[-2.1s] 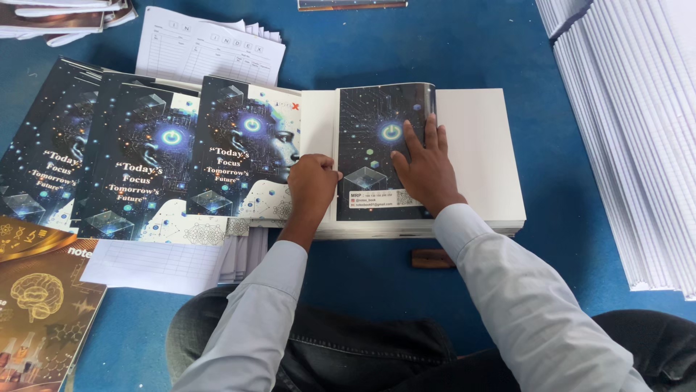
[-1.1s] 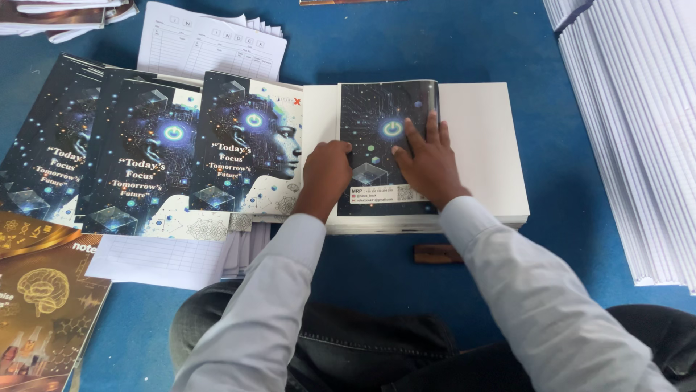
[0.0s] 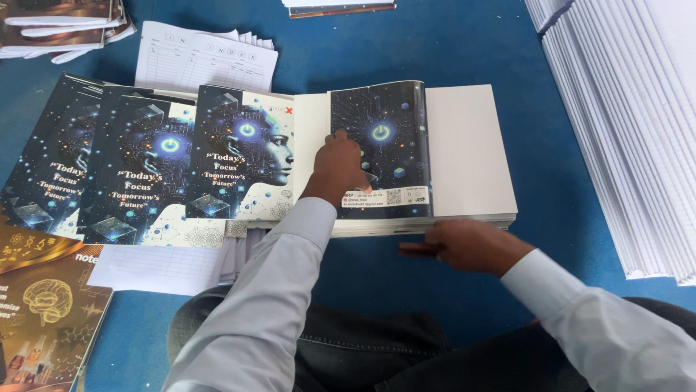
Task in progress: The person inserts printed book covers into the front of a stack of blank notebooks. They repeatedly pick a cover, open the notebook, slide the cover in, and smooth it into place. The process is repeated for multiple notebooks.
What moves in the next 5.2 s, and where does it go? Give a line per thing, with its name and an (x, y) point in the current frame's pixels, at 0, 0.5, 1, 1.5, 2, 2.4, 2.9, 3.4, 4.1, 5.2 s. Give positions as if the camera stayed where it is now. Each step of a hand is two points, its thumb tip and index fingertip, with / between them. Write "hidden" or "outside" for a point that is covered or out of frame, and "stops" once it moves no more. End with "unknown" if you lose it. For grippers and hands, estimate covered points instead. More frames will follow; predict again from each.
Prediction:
brown wooden creasing block: (426, 249) (418, 195) (418, 154) (423, 93) (419, 94) (415, 148) (423, 213) (428, 240) (438, 238) (438, 238)
printed notebook cover with blue face: (380, 150) (378, 150) (377, 147) (379, 150) (380, 150) (380, 149) (380, 152) (384, 150) (382, 136) (243, 108)
left hand: (365, 195)/(350, 160) (360, 194)/(372, 139) (363, 185)/(373, 140) (363, 178)/(375, 138) (364, 190)/(375, 142) (364, 190)/(374, 139) (363, 185)/(371, 139) (363, 184)/(373, 140) (418, 154)/(390, 145) (180, 127)/(178, 99)
right hand: (442, 257)/(438, 252) (427, 201)/(417, 179) (429, 163)/(418, 143) (428, 103)/(429, 80) (424, 106)/(426, 83) (425, 156)/(415, 139) (430, 220)/(413, 200) (434, 238)/(431, 230) (430, 175)/(418, 166) (437, 164)/(438, 176)

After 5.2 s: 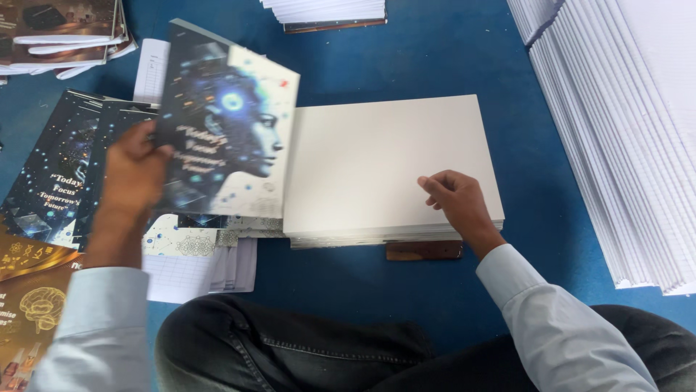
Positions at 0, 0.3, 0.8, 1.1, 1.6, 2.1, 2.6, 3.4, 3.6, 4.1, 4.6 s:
printed notebook cover with blue face: (226, 128) (155, 160) (127, 177) (121, 173) stops
printed notebook cover with blue face: (391, 166) (391, 166) (391, 166) (388, 165) (386, 164) (386, 162) (394, 159) (415, 157) (399, 162) (384, 151) (375, 146)
left hand: (173, 145)/(171, 119) (102, 183)/(95, 150) (119, 206)/(83, 187) (113, 194)/(93, 173) (284, 189)/(274, 177) (291, 185)/(284, 184) (295, 179)/(286, 169) (322, 179)/(318, 174) (332, 179)/(328, 174) (335, 172)/(333, 185) (338, 178)/(330, 186)
right hand: (422, 178)/(424, 190) (442, 175)/(446, 181) (457, 189)/(500, 184) (460, 189)/(496, 184) (480, 177)/(507, 165) (476, 177)/(503, 160) (494, 163)/(508, 148) (526, 132)/(505, 132) (471, 145)/(460, 131) (377, 187)/(373, 165) (386, 147)/(399, 111)

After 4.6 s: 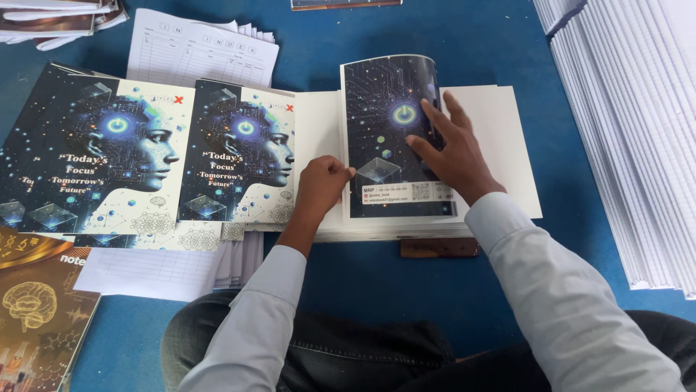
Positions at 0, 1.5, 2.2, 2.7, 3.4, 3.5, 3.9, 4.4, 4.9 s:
brown wooden creasing block: (438, 248) (438, 248) (438, 248) (426, 256) (427, 261) (425, 264) (422, 202) (430, 188) (435, 119)
printed notebook cover with blue face: (396, 139) (396, 155) (397, 154) (396, 156) (394, 158) (394, 159) (392, 158) (396, 160) (398, 163)
left hand: (354, 171)/(345, 180) (345, 169)/(342, 167) (351, 171)/(354, 161) (376, 194)/(367, 161) (378, 194)/(388, 142) (376, 196)/(388, 143) (377, 191)/(387, 143) (376, 186)/(388, 145) (379, 177)/(388, 144)
right hand: (410, 140)/(424, 103) (403, 157)/(417, 125) (432, 235)/(441, 238) (446, 257)/(441, 249) (440, 258)/(437, 251) (435, 263)/(435, 258) (449, 206)/(424, 187) (446, 196)/(429, 174) (449, 126)/(436, 105)

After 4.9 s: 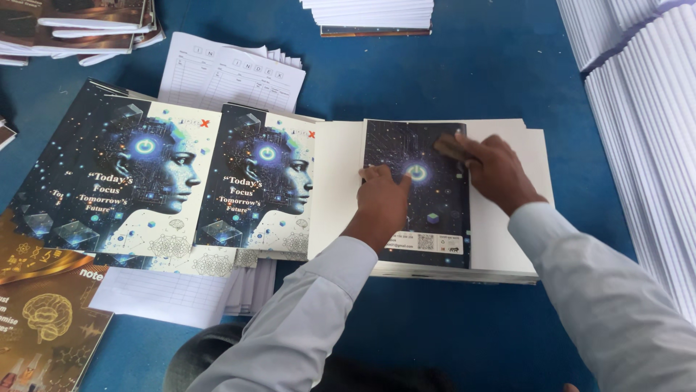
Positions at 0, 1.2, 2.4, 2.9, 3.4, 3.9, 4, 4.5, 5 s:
brown wooden creasing block: (457, 150) (448, 228) (454, 317) stops
printed notebook cover with blue face: (415, 192) (417, 193) (419, 192) (410, 167) (272, 166) (184, 184) (178, 186) stops
printed notebook cover with blue face: (495, 237) (495, 237) (495, 237) (495, 237) (495, 237) (495, 237) (495, 237) (451, 227) (456, 215)
left hand: (394, 207)/(406, 173) (397, 217)/(407, 173) (430, 216)/(415, 208) (424, 186)/(418, 158) (219, 174)/(215, 133) (130, 203)/(134, 188) (155, 217)/(130, 191) (204, 195)/(183, 172) (321, 198)/(304, 188)
right hand: (471, 160)/(458, 137) (463, 242)/(447, 217) (468, 232)/(462, 227) (471, 231)/(459, 219) (466, 230)/(469, 231) (504, 222)/(521, 215) (516, 227)/(546, 212) (536, 226)/(565, 226) (575, 205)/(567, 202)

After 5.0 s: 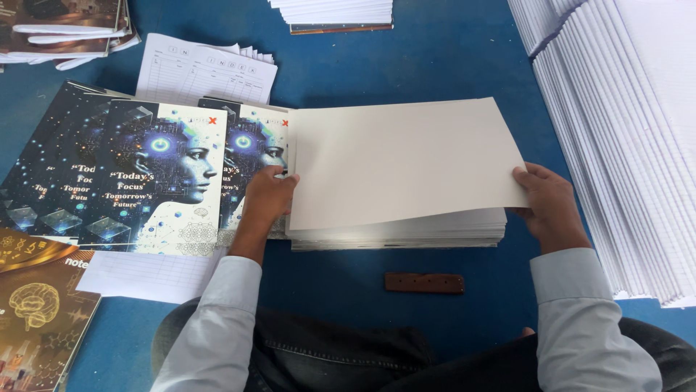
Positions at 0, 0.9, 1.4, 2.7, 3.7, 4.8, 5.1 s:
brown wooden creasing block: (424, 283) (424, 283) (424, 283) (424, 283) (424, 283) (418, 283) (406, 275)
printed notebook cover with blue face: (402, 163) (407, 154) (378, 144) (361, 157) (360, 161) (370, 165) (367, 167)
left hand: (296, 177)/(279, 170) (329, 177)/(322, 164) (336, 163)/(333, 181) (334, 180)/(325, 171) (326, 179)/(328, 178) (365, 205)/(353, 179) (367, 202)/(372, 151)
right hand: (519, 167)/(515, 167) (469, 146)/(453, 143) (381, 187)/(380, 169) (384, 168)/(394, 136) (381, 171)/(391, 141) (428, 281)/(423, 271) (421, 280)/(414, 272)

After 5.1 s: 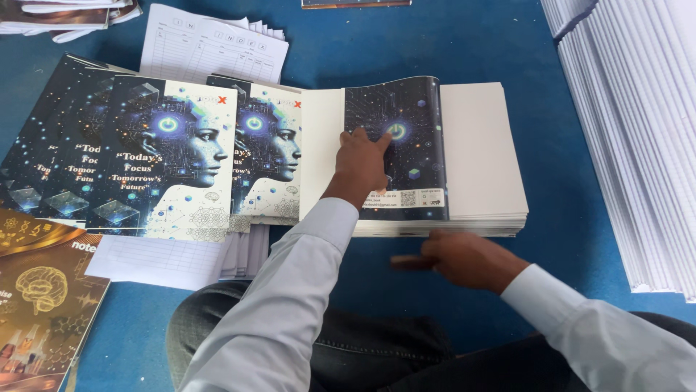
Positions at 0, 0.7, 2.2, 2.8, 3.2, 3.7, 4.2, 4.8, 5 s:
brown wooden creasing block: (420, 262) (426, 185) (426, 122) (431, 198) (434, 246) (440, 245) stops
printed notebook cover with blue face: (394, 149) (391, 149) (392, 153) (394, 154) (396, 154) (399, 151) (397, 132) (297, 123) (230, 133)
left hand: (380, 188)/(386, 135) (376, 190)/(385, 141) (377, 183)/(384, 138) (377, 188)/(386, 140) (377, 191)/(386, 140) (380, 181)/(379, 149) (454, 156)/(407, 127) (244, 133)/(228, 85) (176, 146)/(183, 122)
right hand: (436, 268)/(429, 260) (441, 195)/(430, 174) (438, 132)/(431, 114) (443, 208)/(431, 186) (442, 235)/(434, 230) (448, 187)/(458, 173) (457, 166)/(429, 167) (453, 171)/(456, 178) (463, 170)/(470, 178)

